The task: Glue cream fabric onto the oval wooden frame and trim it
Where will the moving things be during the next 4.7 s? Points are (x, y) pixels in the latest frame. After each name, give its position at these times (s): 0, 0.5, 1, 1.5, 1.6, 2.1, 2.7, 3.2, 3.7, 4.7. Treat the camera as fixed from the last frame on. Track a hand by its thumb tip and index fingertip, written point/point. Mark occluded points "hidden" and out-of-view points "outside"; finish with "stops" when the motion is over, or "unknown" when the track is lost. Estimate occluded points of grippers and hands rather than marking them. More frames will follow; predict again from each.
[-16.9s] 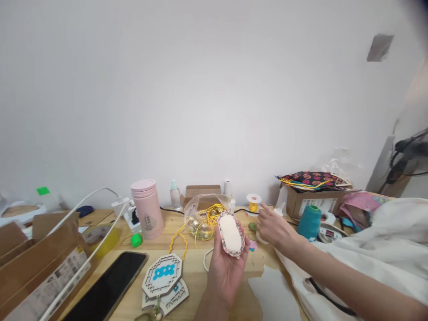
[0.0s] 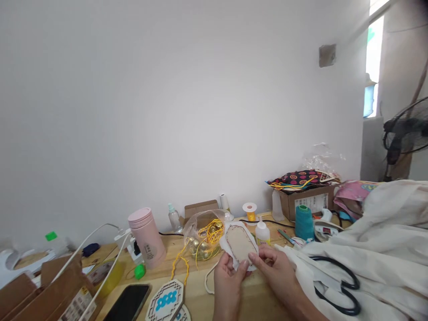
oval wooden frame: (240, 244) (248, 249) (253, 253) (255, 270) (253, 277) (253, 283) (252, 284) (255, 271) (259, 265) (247, 249)
small cream fabric piece: (239, 244) (246, 249) (251, 253) (253, 270) (251, 277) (253, 283) (252, 285) (253, 271) (257, 265) (245, 248)
left hand: (249, 258)/(240, 248) (254, 264)/(247, 245) (258, 266)/(256, 258) (248, 258)/(250, 251) (244, 256)/(246, 249) (245, 258)/(249, 255) (244, 258)/(249, 254) (247, 259)/(248, 257) (254, 265)/(254, 263) (245, 258)/(246, 259)
right hand: (251, 252)/(251, 269) (254, 250)/(251, 249) (256, 245)/(252, 248) (254, 254)/(248, 256) (251, 256)/(246, 261) (249, 259)/(253, 276) (247, 263)/(247, 273) (253, 253)/(252, 262) (257, 247)/(255, 253) (248, 262)/(247, 265)

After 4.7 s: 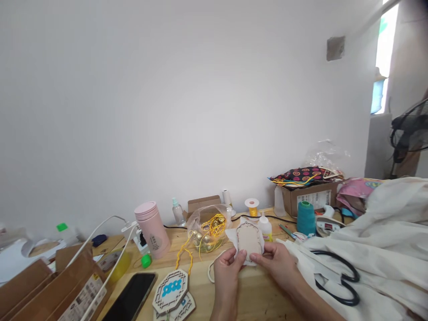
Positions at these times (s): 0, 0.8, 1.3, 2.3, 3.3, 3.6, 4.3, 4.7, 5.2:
oval wooden frame: (249, 242) (246, 238) (245, 237) (248, 263) (254, 263) (255, 263) (244, 267) (257, 252) (253, 261)
small cream fabric piece: (247, 241) (244, 238) (243, 238) (246, 263) (253, 262) (254, 262) (244, 267) (257, 253) (253, 261)
left hand: (247, 249)/(248, 250) (244, 247)/(246, 248) (247, 249)/(243, 241) (244, 247)/(244, 243) (254, 254)/(253, 247) (255, 255)/(253, 252) (254, 270)/(256, 269) (248, 250)/(255, 244) (245, 249)/(249, 264)
right hand: (250, 254)/(249, 256) (248, 256)/(257, 270) (252, 248)/(261, 262) (253, 247)/(263, 264) (254, 248)/(251, 250) (253, 253)/(251, 252) (250, 254)/(246, 251) (259, 238)/(257, 241) (254, 250)/(255, 257)

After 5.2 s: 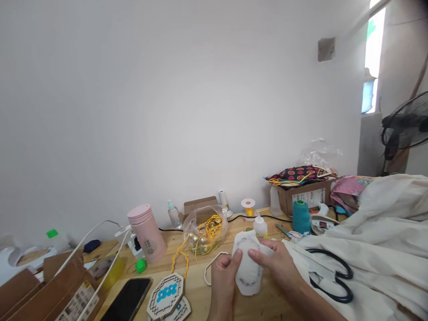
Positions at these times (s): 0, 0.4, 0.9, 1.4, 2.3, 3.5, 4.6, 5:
oval wooden frame: (248, 262) (248, 280) (253, 281) (255, 272) (248, 273) (245, 258) (243, 265) (242, 272)
small cream fabric piece: (248, 262) (249, 281) (254, 282) (256, 274) (249, 274) (246, 258) (245, 265) (243, 273)
left hand: (240, 251)/(245, 266) (240, 249)/(246, 255) (244, 252)/(249, 254) (242, 250)/(252, 253) (238, 248)/(242, 254) (242, 252)/(242, 241) (230, 245)/(236, 248) (231, 245)/(233, 253)
right hand: (249, 251)/(250, 258) (245, 262)/(251, 268) (247, 253)/(256, 269) (250, 244)/(256, 259) (246, 254)/(248, 265) (249, 255)/(245, 246) (247, 265)/(242, 259) (245, 271)/(243, 272)

